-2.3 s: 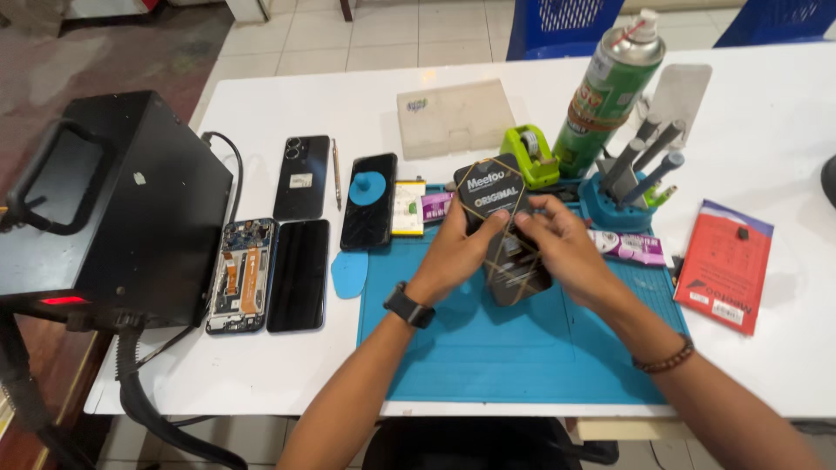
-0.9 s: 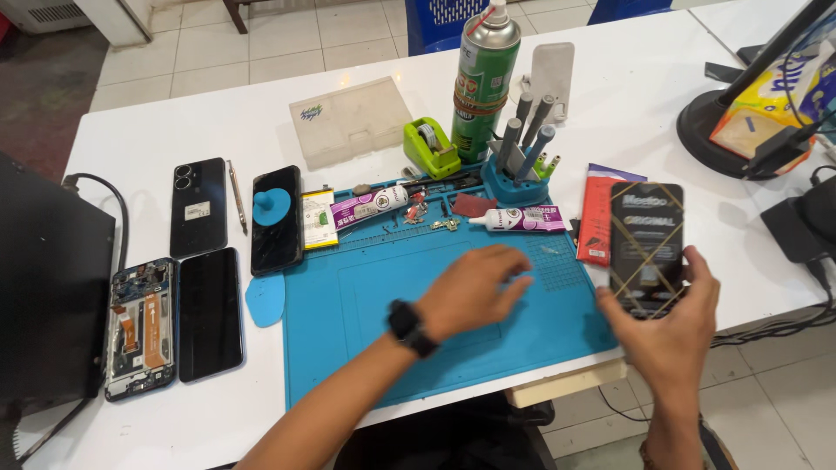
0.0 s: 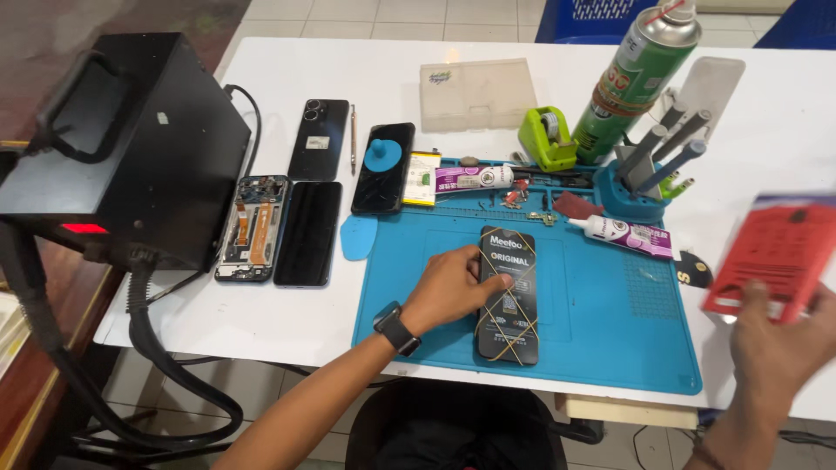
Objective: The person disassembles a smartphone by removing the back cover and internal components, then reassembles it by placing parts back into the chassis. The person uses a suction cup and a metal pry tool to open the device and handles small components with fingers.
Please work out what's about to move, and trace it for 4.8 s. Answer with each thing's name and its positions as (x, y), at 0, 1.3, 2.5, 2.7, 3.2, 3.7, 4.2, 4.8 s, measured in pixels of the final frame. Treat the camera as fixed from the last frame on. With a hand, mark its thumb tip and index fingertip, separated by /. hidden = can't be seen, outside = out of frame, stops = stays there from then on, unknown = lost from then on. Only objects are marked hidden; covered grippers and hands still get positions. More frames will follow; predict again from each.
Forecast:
Meetoo screen with rubber bands: (508, 295) (510, 295) (510, 295) (510, 295) (517, 292) (554, 292) (572, 296) (780, 311)
red Meetoo package: (776, 258) (605, 227) (584, 303) (581, 305) (583, 308) (583, 297) (605, 296) (741, 320)
left hand: (507, 285)/(483, 281) (484, 262)/(483, 235) (429, 232)/(420, 219) (449, 278)/(453, 245) (510, 292)/(494, 276) (540, 288)/(536, 265) (568, 304)/(555, 270) (590, 320)/(580, 288)
right hand: (751, 281)/(787, 282) (618, 226)/(619, 209) (588, 281)/(622, 256) (585, 283)/(621, 255) (592, 286)/(619, 262) (591, 276)/(588, 254) (588, 284)/(606, 251) (793, 297)/(818, 273)

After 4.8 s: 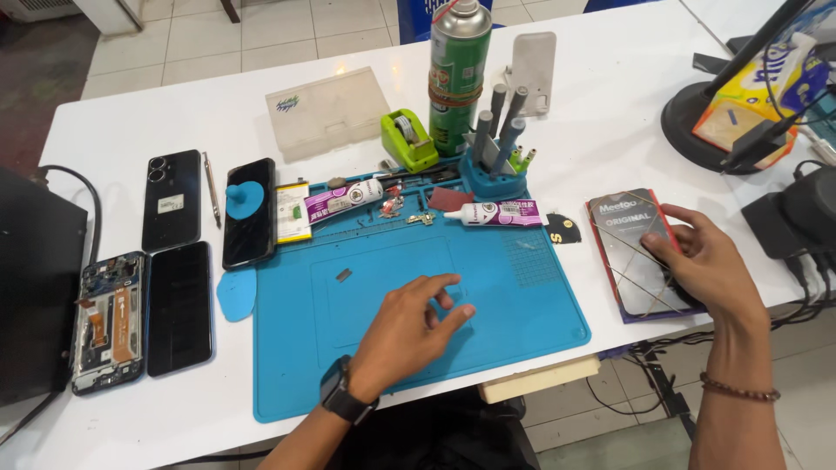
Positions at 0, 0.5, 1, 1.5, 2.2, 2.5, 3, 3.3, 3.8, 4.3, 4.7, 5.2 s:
red Meetoo package: (614, 268) (592, 261) stops
small metal blade: (344, 274) (344, 274) (335, 275) (387, 209) (408, 204) (405, 208) (407, 205) (404, 218) (403, 213) hidden hidden hidden
left hand: (469, 315)/(459, 284) (413, 298)/(406, 274) (338, 282)/(335, 273) (382, 219)/(383, 217) (396, 202)/(394, 197) (393, 203)/(392, 202) (390, 222)/(397, 200) (397, 221)/(395, 208) (396, 227)/(390, 180) (405, 238)/(405, 222) (324, 247)/(315, 233) (262, 237)/(218, 223)
right hand: (643, 238)/(660, 210) (541, 261)/(542, 241) (477, 234)/(476, 223) (410, 193)/(410, 191) (414, 206)/(408, 198) (409, 209)/(407, 182) (414, 206)/(412, 181) (413, 224)/(405, 194) (418, 206)/(425, 184) (430, 183)/(439, 181) (350, 234)/(346, 222) (271, 239)/(284, 222)

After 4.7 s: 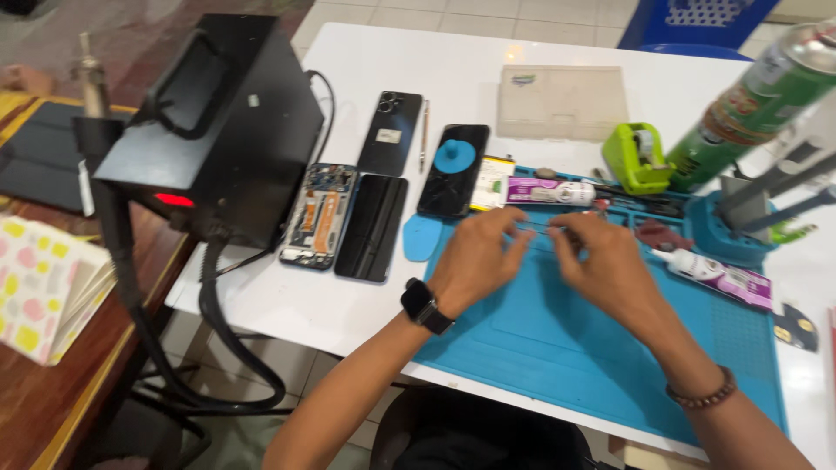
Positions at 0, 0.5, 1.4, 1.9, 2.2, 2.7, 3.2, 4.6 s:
cracked dark smartphone: (453, 171) (452, 175) (584, 219) (593, 218) (596, 223) (602, 228) (595, 225) (579, 229)
blue suction cup: (453, 155) (453, 155) (586, 202) (602, 206) hidden hidden hidden (569, 218)
left hand: (527, 238)/(520, 220) (453, 203)/(417, 175) (572, 240)/(567, 196) (598, 257)/(582, 194) (612, 287)/(598, 205) (615, 292)/(583, 206) (600, 269)/(585, 199) (551, 236)/(551, 192)
right hand: (554, 235)/(553, 222) (463, 208)/(473, 195) (581, 211)/(592, 185) (597, 218)/(606, 187) (620, 217)/(603, 195) (633, 227)/(597, 215) (612, 217)/(604, 196) (600, 225)/(605, 209)

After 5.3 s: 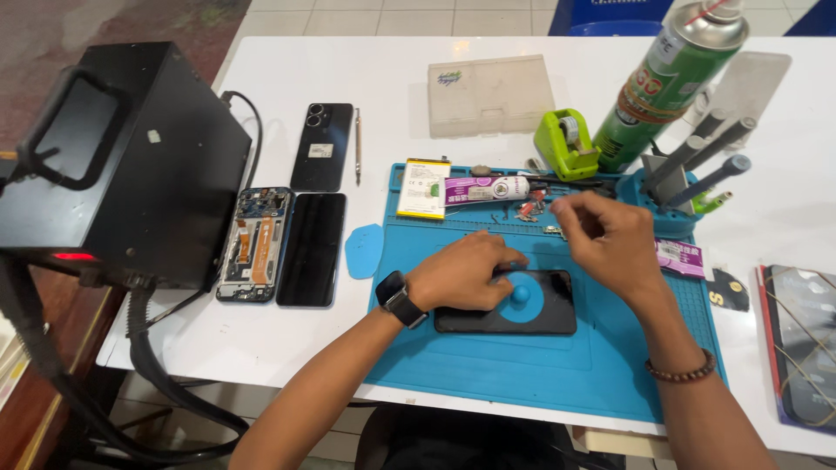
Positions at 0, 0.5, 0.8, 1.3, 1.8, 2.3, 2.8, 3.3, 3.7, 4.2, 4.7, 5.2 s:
cracked dark smartphone: (506, 303) (493, 306) (493, 306) (493, 306) (493, 306) (493, 306) (493, 306) (505, 302) (507, 300) (510, 269) (539, 236) (614, 219)
blue suction cup: (520, 296) (520, 296) (520, 296) (507, 297) (509, 292) (513, 294) (560, 218) (555, 221) (556, 221) (577, 212) stops
metal pry tool: (358, 145) (353, 143) (384, 157) (444, 286) (441, 322) (448, 324) (415, 251) (406, 242) stops
left hand: (504, 286)/(523, 266) (372, 171)/(366, 168) (388, 188)/(373, 173) (411, 301)/(408, 304) (422, 324)/(409, 339) (436, 319)/(425, 334) (407, 260)/(409, 256) (488, 342)/(484, 259) (491, 343)/(491, 263) (520, 302)/(487, 243) (520, 261)/(510, 220) (498, 239)/(456, 268)
right hand: (558, 205)/(559, 205) (497, 270)/(499, 265) (494, 284)/(493, 277) (487, 285)/(478, 278) (509, 315)/(502, 284) (517, 311)/(509, 287) (557, 230)/(560, 210) (551, 232)/(559, 211) (553, 232)/(558, 208) (568, 210)/(584, 186) (545, 202)/(521, 201) (630, 173)/(578, 200)

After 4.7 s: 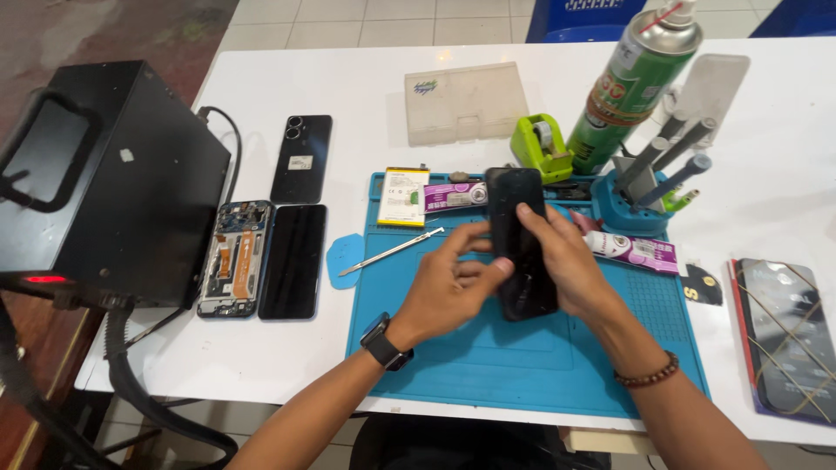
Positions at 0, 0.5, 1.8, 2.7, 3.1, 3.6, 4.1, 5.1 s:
cracked dark smartphone: (521, 243) (593, 226) (692, 210) (481, 305) (487, 318) (496, 318) stops
blue suction cup: (560, 214) (560, 214) (560, 214) (559, 225) (614, 284) (627, 296) stops
purple and white glue tube: (457, 196) (457, 196) (474, 203) (456, 205) stops
left hand: (505, 267)/(495, 228) (484, 247)/(444, 276) (494, 216)/(496, 189) (501, 292)/(503, 269) (506, 310)/(499, 295) (514, 313)/(513, 295) stops
right hand: (528, 210)/(506, 209) (608, 181)/(560, 208) (745, 211)/(638, 189) (553, 233)/(561, 211) (609, 292)/(618, 277) (594, 231)/(584, 218) (607, 239)/(608, 230) (589, 227)/(602, 225)

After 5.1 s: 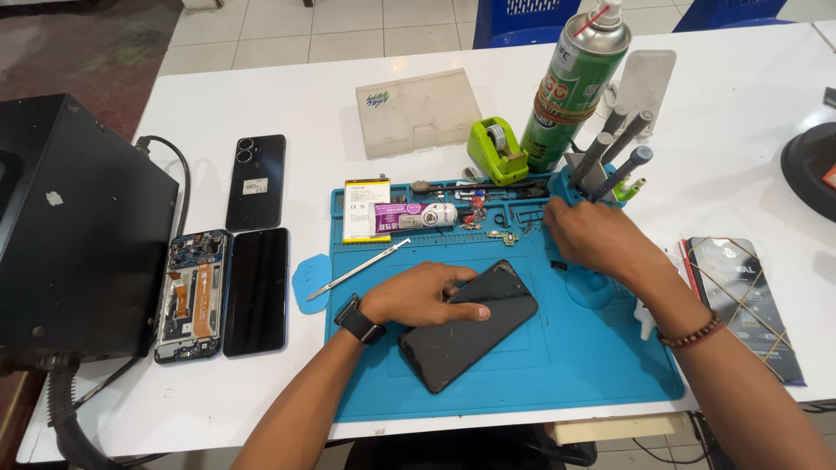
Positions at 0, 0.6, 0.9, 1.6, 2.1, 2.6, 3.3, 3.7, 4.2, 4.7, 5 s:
cracked dark smartphone: (468, 326) (470, 326) (469, 326) (469, 325) (473, 326) (473, 326) (473, 326) (473, 326) (473, 326) (475, 324) (482, 290)
left hand: (487, 316)/(478, 299) (489, 318)/(471, 302) (488, 316)/(470, 299) (488, 319)/(487, 277) (495, 250)/(496, 236) (470, 235)/(469, 229) (471, 240)/(469, 234) (466, 243)/(473, 240) (478, 248)/(480, 238) (462, 229)/(468, 221) (467, 244)/(472, 236)
right hand: (549, 222)/(561, 219) (539, 247)/(542, 237) (548, 245)/(543, 238) (549, 234)/(543, 224) (504, 248)/(502, 245) (543, 217)/(539, 215) (550, 247)/(548, 233) (511, 258)/(503, 227) (501, 272)/(509, 233) (497, 327)/(505, 273) (515, 287)/(505, 251)

